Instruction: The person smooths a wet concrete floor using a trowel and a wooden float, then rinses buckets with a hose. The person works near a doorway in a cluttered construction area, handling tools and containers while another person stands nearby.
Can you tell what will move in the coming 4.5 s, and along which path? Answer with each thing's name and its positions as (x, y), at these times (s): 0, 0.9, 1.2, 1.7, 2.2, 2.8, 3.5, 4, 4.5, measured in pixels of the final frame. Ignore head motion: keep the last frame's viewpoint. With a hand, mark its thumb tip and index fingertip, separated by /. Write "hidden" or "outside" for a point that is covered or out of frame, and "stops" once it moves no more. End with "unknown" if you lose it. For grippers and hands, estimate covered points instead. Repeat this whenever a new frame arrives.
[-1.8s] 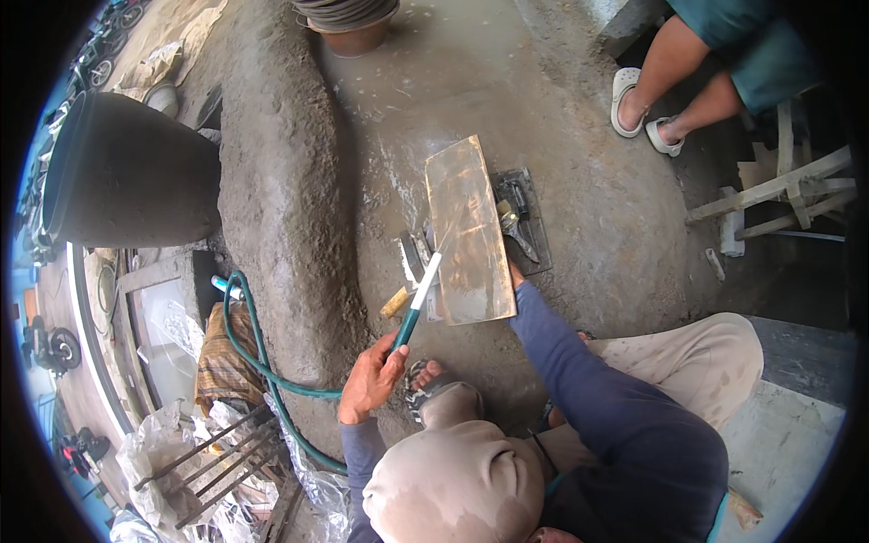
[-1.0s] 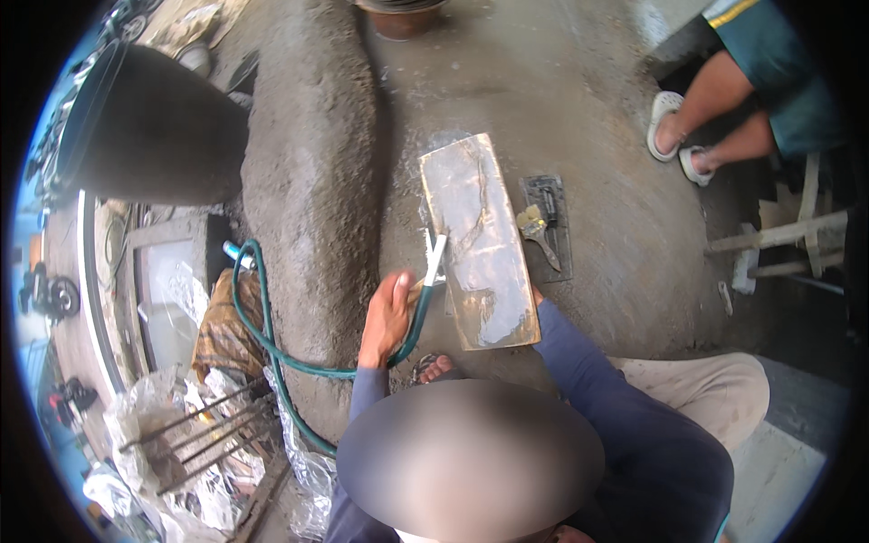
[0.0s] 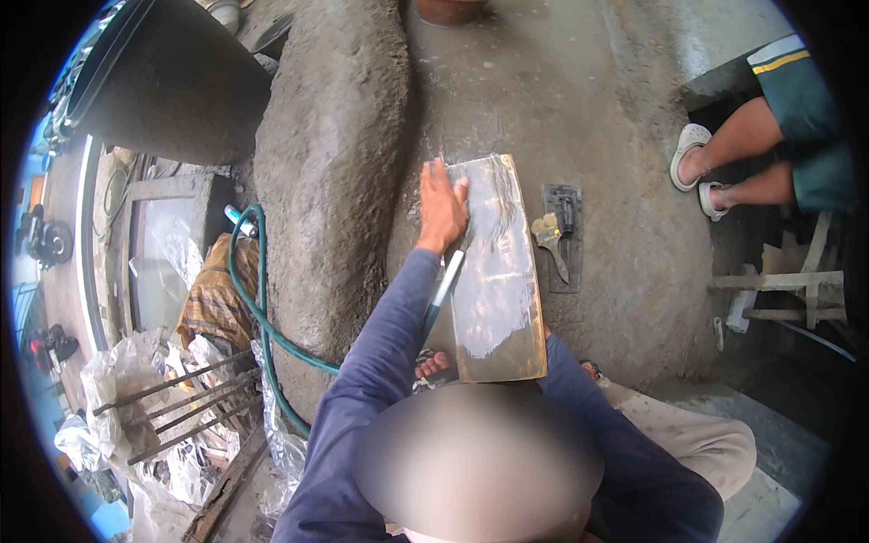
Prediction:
green hose with white nozzle: (430, 319) (430, 319) (418, 326) (404, 320) (456, 327) (434, 319) (428, 326) (405, 274) (336, 317)
large wooden float: (494, 267) (530, 223) (532, 209) (518, 173) stops
rectangular steel trowel: (563, 236) (563, 236) (563, 236) (561, 219) (568, 231) (519, 231) (504, 244) stops
paintbrush with pale bristles: (550, 240) (550, 240) (550, 240) (546, 237) (601, 217) (553, 207) (471, 233) (474, 211) (471, 214)
left hand: (467, 181)/(447, 162) (518, 305)/(523, 261) (422, 338)/(419, 301) (405, 331)/(402, 300) (460, 341)/(469, 301) (442, 329)/(440, 296) (434, 333)/(431, 318) (408, 281)/(402, 261) (348, 347)/(346, 316)
right hand: (520, 269)/(492, 273) (535, 230)/(506, 231) (533, 197)/(540, 199) (543, 257)/(553, 224) (583, 232)/(574, 218) (521, 217)/(525, 215) (465, 251)/(486, 239) (475, 235)/(504, 213) (475, 237)/(503, 215)

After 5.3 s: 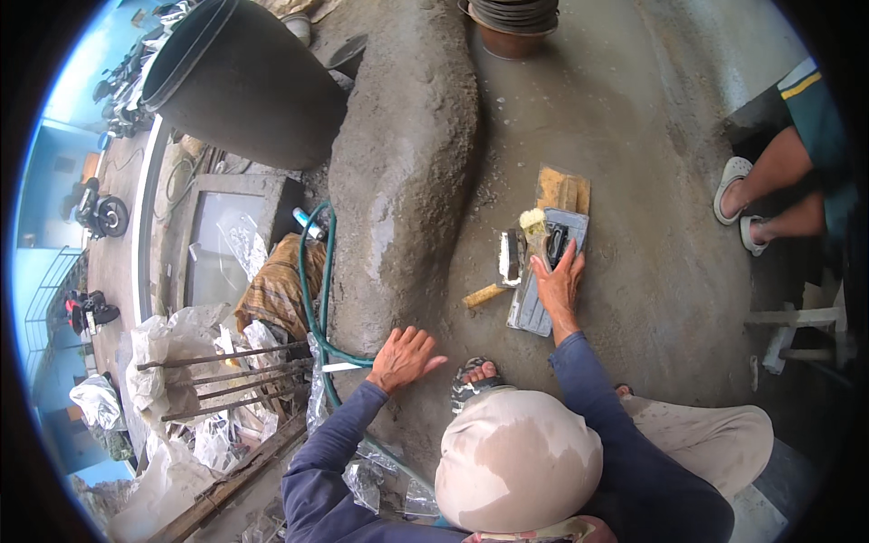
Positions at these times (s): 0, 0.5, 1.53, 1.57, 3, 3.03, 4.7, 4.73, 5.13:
large wooden float: (563, 197) (563, 197) (516, 197) (527, 196) hidden hidden hidden hidden hidden
rectangular steel trowel: (554, 265) (550, 264) (521, 249) (529, 251) hidden hidden hidden hidden hidden
paintbrush with pale bristles: (536, 236) (532, 256) (506, 270) (515, 273) hidden hidden hidden hidden hidden
corner trowel with wooden handle: (509, 263) (509, 263) (481, 254) (491, 255) hidden hidden hidden hidden hidden
left hand: (439, 357)/(423, 345) (445, 332)/(438, 326) (495, 278)/(497, 286) (497, 279)/(500, 289) unknown
right hand: (534, 259)/(576, 239) (535, 277)/(570, 250) (510, 292)/(551, 256) (511, 294)/(552, 257) unknown

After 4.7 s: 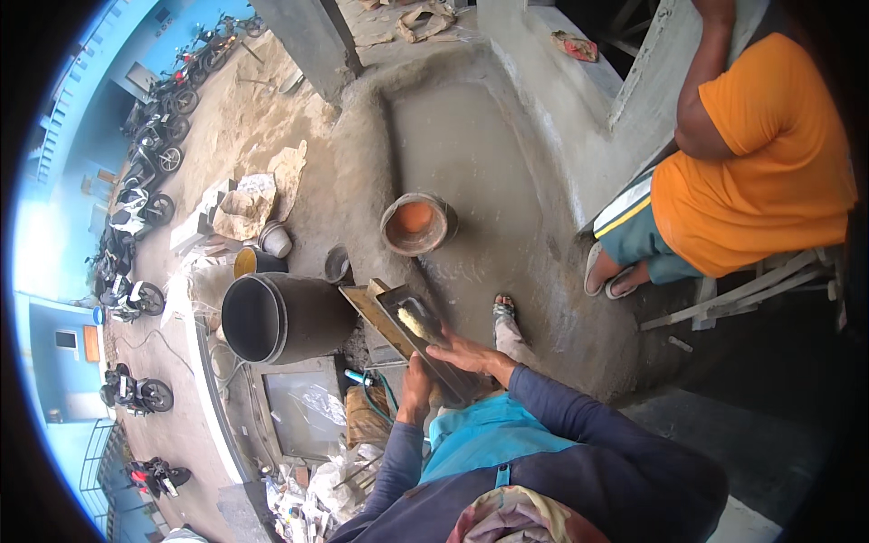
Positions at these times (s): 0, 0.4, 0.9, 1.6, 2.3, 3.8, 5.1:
large wooden float: (373, 310) (392, 190) (261, 182) (179, 126) (239, 5) outside (595, 1)
rectangular steel trowel: (424, 330) (438, 224) (314, 215) (216, 160) (248, 54) outside outside
paintbrush with pale bristles: (415, 324) (433, 237) (327, 239) (224, 182) (243, 59) (357, 8) (561, 25)
corner trowel with wooden handle: (387, 364) (400, 236) (272, 217) (170, 158) (216, 42) outside outside
left hand: (412, 351)/(433, 351) (430, 255)/(448, 269) (318, 251)/(335, 266) (207, 192)/(222, 214) (229, 61)/(232, 80) (340, 0)/(336, 18) (556, 22)/(561, 37)
right hand: (429, 350)/(436, 319) (445, 259)/(447, 234) (333, 249)/(329, 221) (217, 192)/(235, 183) (235, 66)/(262, 52) (340, 9)/(360, 15) (554, 27)/(586, 28)

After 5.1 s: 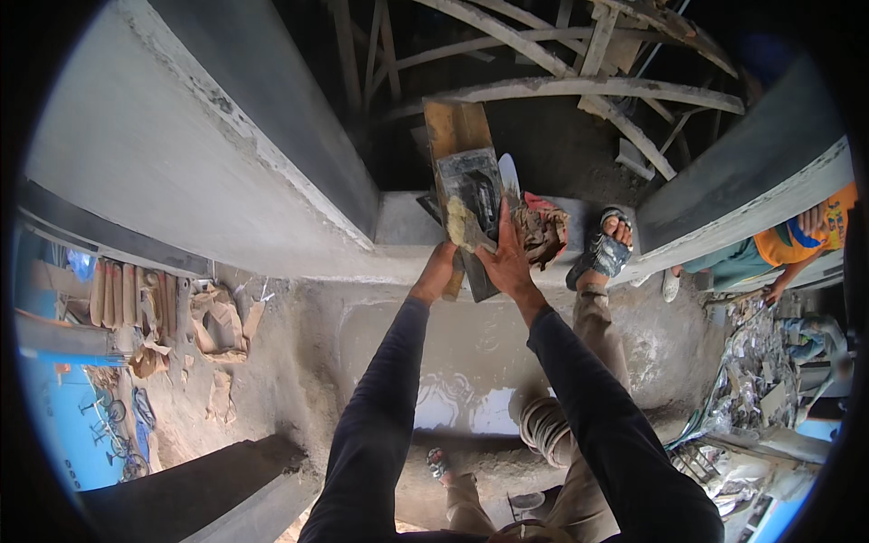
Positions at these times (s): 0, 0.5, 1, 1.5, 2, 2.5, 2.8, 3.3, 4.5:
large wooden float: (459, 140) (438, 146) (445, 166) (445, 166) (445, 201) (431, 207) (430, 202) (434, 202) (450, 216)
rectangular steel trowel: (475, 204) (458, 214) (450, 220) (453, 220) (481, 228) (458, 242) (416, 224) stops
paintbrush with pale bristles: (464, 227) (452, 234) (436, 226) (437, 231) (528, 203) (500, 182) (522, 178) (525, 208) (523, 212)
corner trowel with wooden handle: (433, 210) (414, 219) (398, 226) stops
pointed trowel with wooden handle: (509, 181) (498, 185) (500, 204) stops
left hand: (457, 233)/(468, 233) (433, 234)/(449, 227) (394, 252)/(393, 247) (425, 268)/(438, 265) (424, 249)/(433, 244) (399, 262)/(413, 258) (396, 263)/(411, 261) (406, 260)/(419, 261) (382, 387)/(390, 384)
right hand: (475, 245)/(510, 198) (467, 252)/(491, 199) (453, 247)/(482, 200) (453, 250)/(478, 207) (496, 225)/(500, 221) (485, 201)/(491, 208) (509, 203)/(526, 196) (498, 228)/(508, 239) (484, 248)/(488, 241)

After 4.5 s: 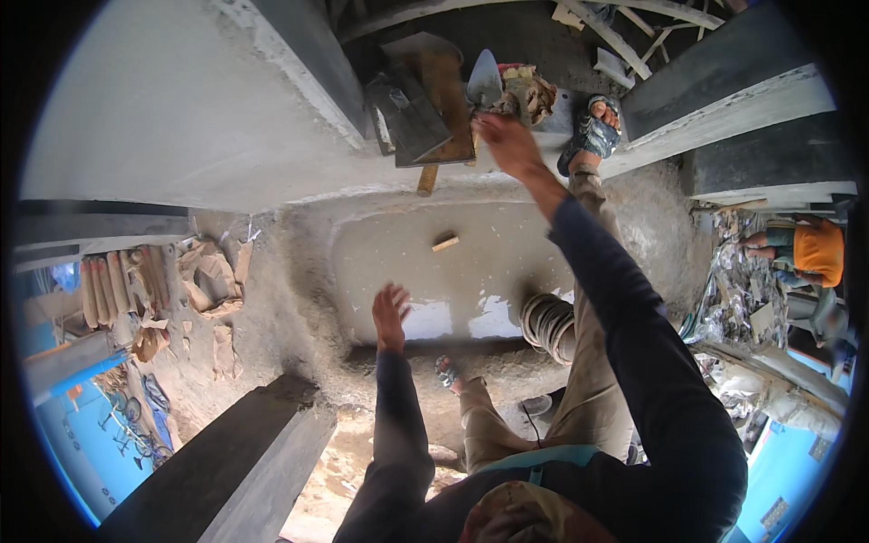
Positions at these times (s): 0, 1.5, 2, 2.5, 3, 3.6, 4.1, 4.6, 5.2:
small wooden float: (445, 243) (445, 243) (448, 240) (466, 288) (513, 56) (498, 78) stops
right hand: (477, 126)/(479, 123) (476, 305)/(473, 304) (448, 251)/(450, 246) (468, 294)/(470, 292) (510, 86)/(511, 79) (477, 213)/(483, 200) (463, 503)/(460, 503) (417, 497)/(420, 492) (348, 488)/(347, 482)

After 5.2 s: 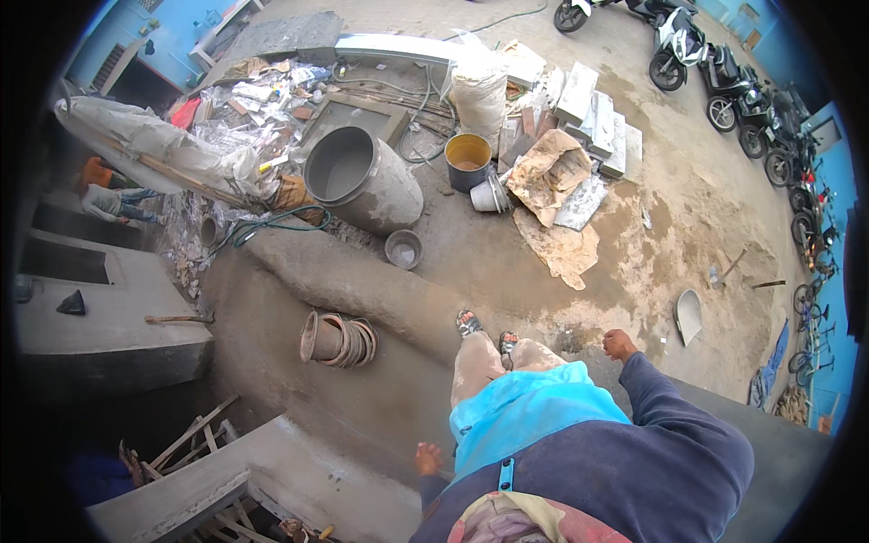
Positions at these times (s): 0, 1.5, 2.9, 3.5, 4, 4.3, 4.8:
stack of grey-white buckets: (492, 195) (492, 195) (463, 389) (429, 416) (358, 419) (348, 413) (306, 387)
left hand: (422, 438)/(427, 437) (494, 205)/(486, 210) (471, 416)/(472, 406) (434, 442)/(439, 431) (363, 449)/(372, 443) (352, 433)/(366, 436) (307, 410)/(319, 415)
right hand: (600, 343)/(599, 341) (599, 314)/(598, 317) (570, 195)/(569, 197) (459, 239)/(463, 242) (426, 223)/(430, 226) (377, 207)/(381, 209) (318, 209)/(323, 213)

